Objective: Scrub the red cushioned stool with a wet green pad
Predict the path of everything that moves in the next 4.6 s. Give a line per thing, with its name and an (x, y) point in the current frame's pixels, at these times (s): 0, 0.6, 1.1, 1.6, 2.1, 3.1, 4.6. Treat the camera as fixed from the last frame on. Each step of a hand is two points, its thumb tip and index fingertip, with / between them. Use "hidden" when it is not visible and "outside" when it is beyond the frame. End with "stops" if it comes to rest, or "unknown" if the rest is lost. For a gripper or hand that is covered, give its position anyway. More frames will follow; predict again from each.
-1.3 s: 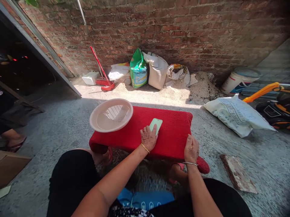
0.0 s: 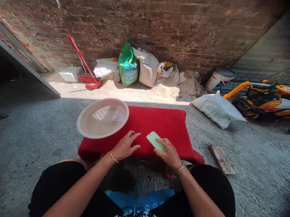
light green scrub brush: (155, 141) (195, 138) (171, 138) (174, 140) (151, 125) (193, 125) (188, 114)
left hand: (140, 147)/(142, 135) (135, 150)/(137, 138) (135, 154)/(139, 141) stops
right hand: (155, 150)/(154, 140) (190, 141)/(195, 137) (169, 145)/(172, 137) (174, 145)/(177, 138) (149, 132)/(152, 125) (187, 126)/(193, 124) (182, 115)/(187, 114)

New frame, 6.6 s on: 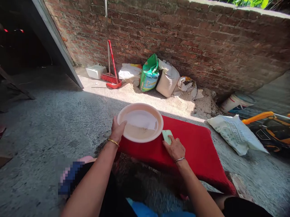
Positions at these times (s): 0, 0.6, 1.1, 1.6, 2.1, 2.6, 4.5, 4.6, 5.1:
light green scrub brush: (167, 136) (157, 143) (158, 143) (162, 151) (201, 163) (220, 171) (226, 186) (199, 179) (204, 180)
right hand: (162, 140)/(167, 136) (153, 138)/(161, 138) (155, 146)/(162, 144) (160, 157)/(168, 154) (194, 167)/(201, 166) (214, 174)/(219, 171) (213, 186)/(227, 190) (193, 185)/(204, 181) (203, 185)/(210, 183)

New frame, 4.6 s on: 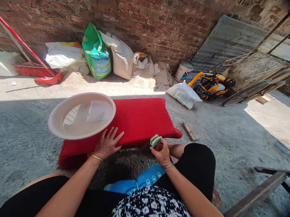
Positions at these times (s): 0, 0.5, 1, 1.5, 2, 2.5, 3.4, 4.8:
light green scrub brush: (156, 141) (162, 140) (161, 145) (148, 144) (175, 138) (161, 128) (181, 125) (138, 125)
left hand: (120, 144)/(123, 133) (120, 144)/(123, 133) (120, 145)/(123, 133) (120, 145)/(123, 133) (120, 145)/(123, 133) (120, 144)/(123, 133) (121, 144)/(123, 133) (112, 152)/(116, 138)
right hand: (153, 147)/(159, 141) (161, 143)/(165, 140) (156, 150)/(165, 140) (145, 148)/(149, 143) (166, 138)/(175, 139) (160, 134)/(165, 125) (176, 127)/(180, 125) (138, 131)/(139, 125)

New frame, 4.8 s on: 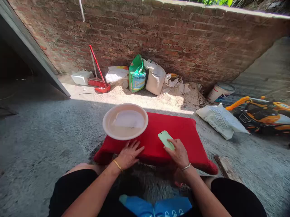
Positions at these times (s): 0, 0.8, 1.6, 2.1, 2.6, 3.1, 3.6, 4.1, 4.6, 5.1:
light green scrub brush: (166, 140) (149, 134) (155, 135) (158, 136) (138, 149) (151, 146) (162, 138) (170, 136) (179, 139) (143, 147)
left hand: (138, 159)/(144, 147) (125, 152)/(126, 149) (124, 153)/(125, 151) (125, 154)/(127, 149) (122, 151)/(126, 144) (122, 151)/(125, 145) (123, 150)/(126, 144) (123, 150)/(125, 145) (131, 150)/(132, 145) (131, 150)/(133, 144)
right hand: (166, 146)/(167, 140) (145, 136)/(149, 136) (137, 137)/(144, 130) (154, 141)/(156, 135) (137, 156)/(138, 146) (148, 153)/(150, 143) (157, 142)/(162, 136) (164, 139)/(170, 134) (174, 143)/(180, 139) (142, 156)/(145, 145)

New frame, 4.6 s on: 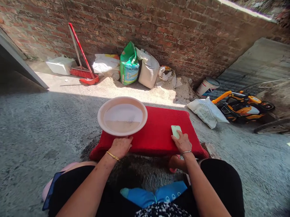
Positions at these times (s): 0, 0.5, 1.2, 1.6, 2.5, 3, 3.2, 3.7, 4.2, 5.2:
light green scrub brush: (176, 131) (143, 142) (153, 143) (144, 145) (140, 144) (125, 145) (152, 142) (169, 143) (202, 144) (166, 132)
left hand: (130, 145)/(131, 141) (131, 145)/(132, 140) (126, 148)/(132, 139) (124, 145)/(129, 140) (110, 143)/(111, 139) (107, 142)/(108, 141) (111, 143)/(112, 140) (137, 144)/(139, 139) (147, 143)/(149, 135) (147, 142)/(148, 135)
right hand: (172, 135)/(177, 131) (143, 150)/(145, 139) (152, 151)/(154, 141) (143, 154)/(146, 143) (139, 153)/(140, 143) (125, 154)/(127, 143) (151, 149)/(153, 140) (168, 149)/(171, 142) (196, 146)/(200, 143) (168, 137)/(170, 130)

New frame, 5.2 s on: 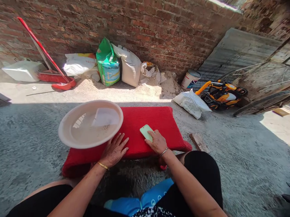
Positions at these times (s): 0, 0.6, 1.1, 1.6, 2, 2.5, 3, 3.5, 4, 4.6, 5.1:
light green scrub brush: (147, 133) (162, 120) (136, 109) (120, 113) (100, 118) (98, 119) (86, 118) (91, 119) (134, 118) (166, 118) (171, 123)
right hand: (148, 138)/(150, 131) (161, 125)/(164, 120) (136, 114)/(138, 109) unknown

